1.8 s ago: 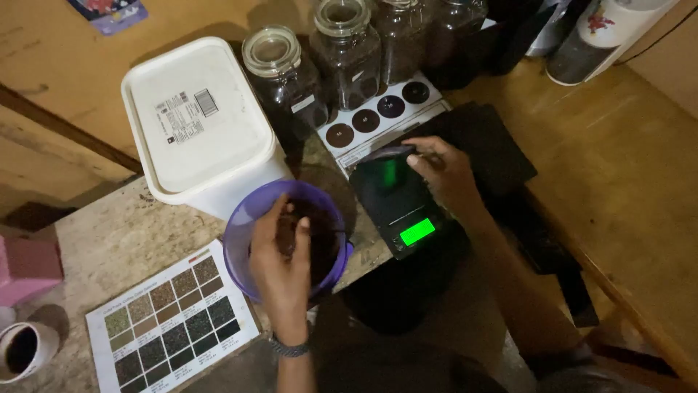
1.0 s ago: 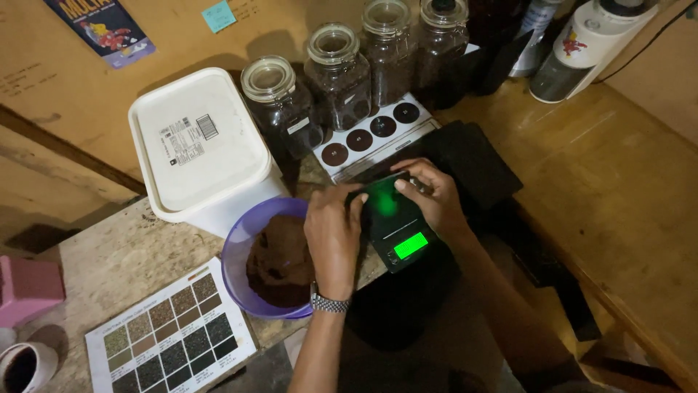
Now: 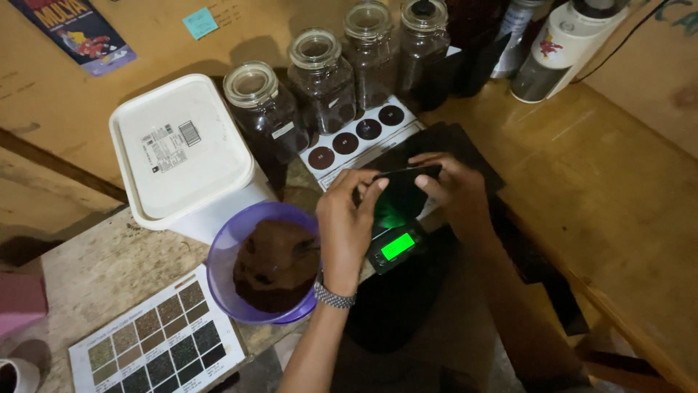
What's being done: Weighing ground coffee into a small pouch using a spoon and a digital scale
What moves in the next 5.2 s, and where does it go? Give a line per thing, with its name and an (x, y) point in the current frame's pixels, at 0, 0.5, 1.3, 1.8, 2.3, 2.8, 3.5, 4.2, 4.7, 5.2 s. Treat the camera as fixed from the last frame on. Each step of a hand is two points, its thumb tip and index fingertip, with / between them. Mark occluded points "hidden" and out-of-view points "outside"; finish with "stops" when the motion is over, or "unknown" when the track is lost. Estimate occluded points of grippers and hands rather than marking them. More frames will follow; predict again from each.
black coffee pouch: (401, 196) (514, 131) (569, 122) (520, 95) (472, 101) (465, 86) (460, 82) (456, 81) stops
left hand: (388, 180)/(382, 181) (511, 122)/(496, 113) (563, 110)/(560, 110) (524, 78)/(521, 78) (472, 91)/(469, 92) (457, 88)/(455, 85) (442, 86)/(442, 84) (430, 91)/(433, 89) (432, 93)/(432, 88) (405, 66)/(407, 71)
right hand: (419, 168)/(414, 165) (484, 159)/(562, 106) (519, 144)/(587, 107) (483, 123)/(536, 72) (461, 141)/(476, 107) (456, 134)/(467, 119) (453, 110)/(459, 113) (465, 90)/(472, 102) (463, 88)/(474, 103) (464, 102)/(478, 108)

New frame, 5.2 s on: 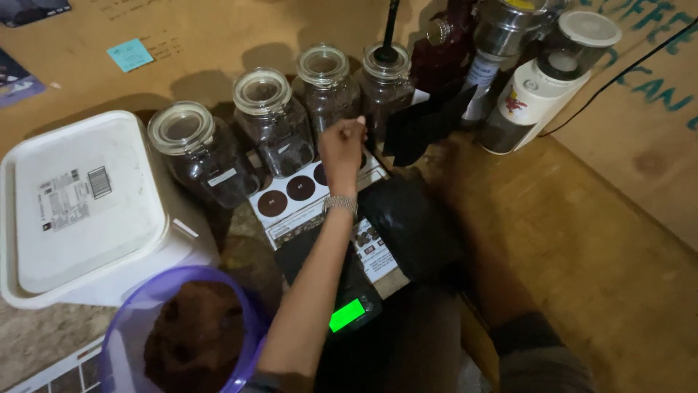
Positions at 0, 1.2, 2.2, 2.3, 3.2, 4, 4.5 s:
black coffee pouch: (412, 226) (390, 232) (162, 324) (145, 335) (30, 386) (62, 373) (8, 381)
left hand: (359, 122)/(363, 127) (320, 265)/(325, 262) (267, 307)/(249, 347) (266, 314)/(239, 350) (226, 334)/(206, 341) (208, 339)/(170, 390) (166, 366)/(134, 369)
right hand: (428, 156)/(443, 163) (397, 259)/(451, 207) (325, 297)/(324, 288) (315, 300)/(317, 288) (237, 334)/(240, 325) (240, 330)/(235, 320) (222, 332)/(218, 322)

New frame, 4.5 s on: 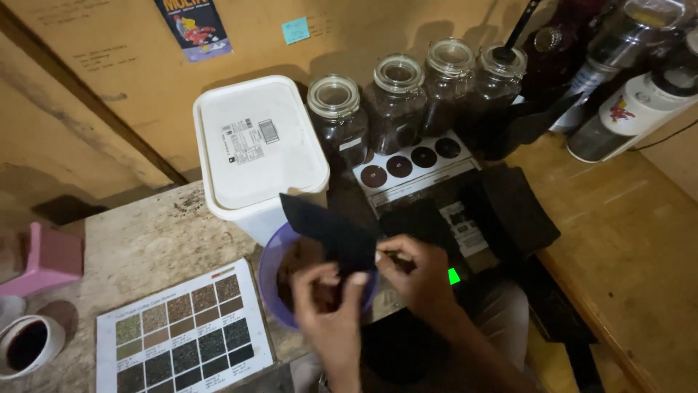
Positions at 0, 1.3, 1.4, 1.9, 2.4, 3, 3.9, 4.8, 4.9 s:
black coffee pouch: (333, 235) (314, 260) (311, 263) (295, 267) (311, 248) (318, 255) (311, 251) (246, 273) (238, 269)
left hand: (352, 273)/(328, 270) (318, 268)/(311, 242) (315, 268)/(313, 244) (319, 270)/(290, 252) (245, 288)/(253, 266) (267, 287)/(248, 272) (265, 282)/(263, 274) (292, 279)/(253, 251) (298, 272)/(233, 249)
right hand: (379, 261)/(376, 252) (349, 264)/(350, 268) (351, 265)/(345, 269) (347, 278)/(337, 273) (361, 227)/(354, 233) (361, 222)/(351, 233) (357, 223)/(380, 238) (327, 290)/(316, 276) (338, 275)/(331, 268)

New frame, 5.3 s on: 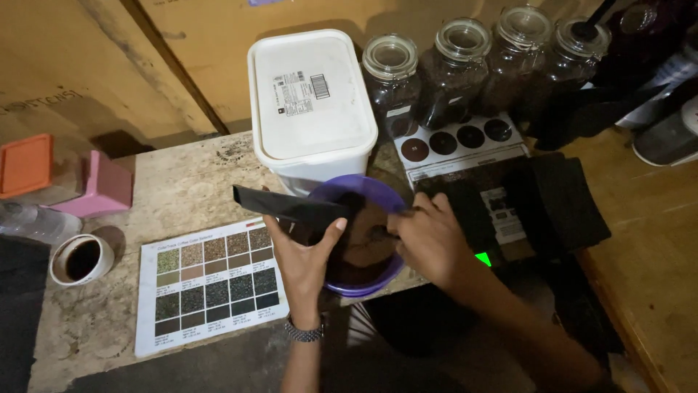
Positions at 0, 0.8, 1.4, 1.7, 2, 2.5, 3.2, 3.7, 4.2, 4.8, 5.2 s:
black coffee pouch: (291, 207) (279, 210) (265, 221) (274, 219) (291, 218) (298, 222) (264, 232) (253, 234) (261, 229) (296, 219) (305, 218)
metal spoon: (387, 234) (382, 237) (384, 225) (391, 215) (392, 209) (381, 213) (380, 205) (361, 243) (374, 233) (408, 209) (394, 209)
left hand: (340, 229)/(267, 201) (329, 222)/(268, 193) (288, 221)/(273, 213) (298, 217)/(284, 210) (316, 218)/(299, 210) (328, 223)/(304, 210) (286, 231)/(266, 224) (274, 230)/(261, 225) (281, 224)/(265, 220) (325, 211)/(297, 203) (338, 220)/(313, 202)
right hand: (396, 241)/(397, 240) (387, 246)/(390, 249) (393, 226)/(398, 223) (407, 214)/(411, 210) (409, 206)/(412, 203) (391, 212)/(394, 210) (391, 207)/(391, 203) (377, 241)/(372, 245) (384, 230)/(384, 231) (428, 206)/(426, 202) (410, 208)/(406, 206)

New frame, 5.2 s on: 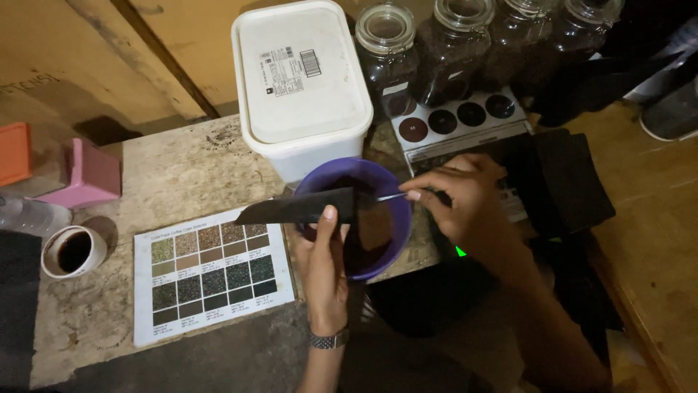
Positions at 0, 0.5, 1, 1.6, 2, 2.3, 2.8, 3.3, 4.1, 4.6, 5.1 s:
black coffee pouch: (297, 207) (263, 218) (253, 220) (262, 215) (287, 210) (305, 210) (283, 217) (266, 216) (263, 218) (293, 215) (286, 222)
metal spoon: (389, 196) (373, 191) (365, 228) (390, 216) (415, 198) (402, 200) (385, 192) (385, 208) (392, 212) (404, 195) (406, 191)
left hand: (330, 210)/(304, 191) (292, 215)/(268, 215) (278, 216)/(251, 236) (293, 211)/(268, 197) (319, 207)/(294, 188) (341, 211)/(311, 189) (310, 216)/(294, 201) (277, 222)/(295, 198) (289, 218)/(267, 216) (328, 213)/(298, 195) (300, 226)/(298, 206)
right hand: (407, 194)/(403, 193) (391, 196)/(391, 187) (380, 229)/(367, 234) (404, 214)/(401, 213) (435, 197)/(436, 193) (421, 198)/(417, 194) (408, 195)/(406, 189) (401, 214)/(393, 214) (404, 217)/(399, 215) (428, 195)/(429, 191) (430, 196)/(428, 190)

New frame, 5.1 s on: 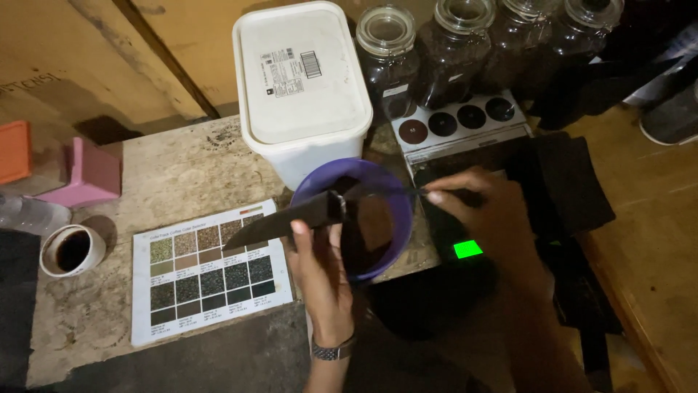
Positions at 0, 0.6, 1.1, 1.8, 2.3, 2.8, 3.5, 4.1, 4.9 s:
black coffee pouch: (286, 221) (347, 217) (350, 219) (358, 201) (458, 163) (476, 176) (480, 183) stops
metal spoon: (406, 191) (404, 203) (402, 206) stops
left hand: (299, 225)/(297, 205) (306, 215)/(372, 212) (308, 215)/(380, 211) (365, 232)/(314, 191) (362, 220)/(327, 185) (371, 218)/(340, 188) (377, 218)/(350, 192) (380, 217)/(353, 194) (386, 219)/(359, 195)
right hand: (430, 196)/(428, 190) (415, 206)/(409, 200) (387, 209)/(384, 204) (393, 181)/(394, 181) (532, 145)/(528, 141) (527, 164)/(529, 155) (527, 169)/(527, 163) (537, 180)/(548, 159) (528, 179)/(536, 158)

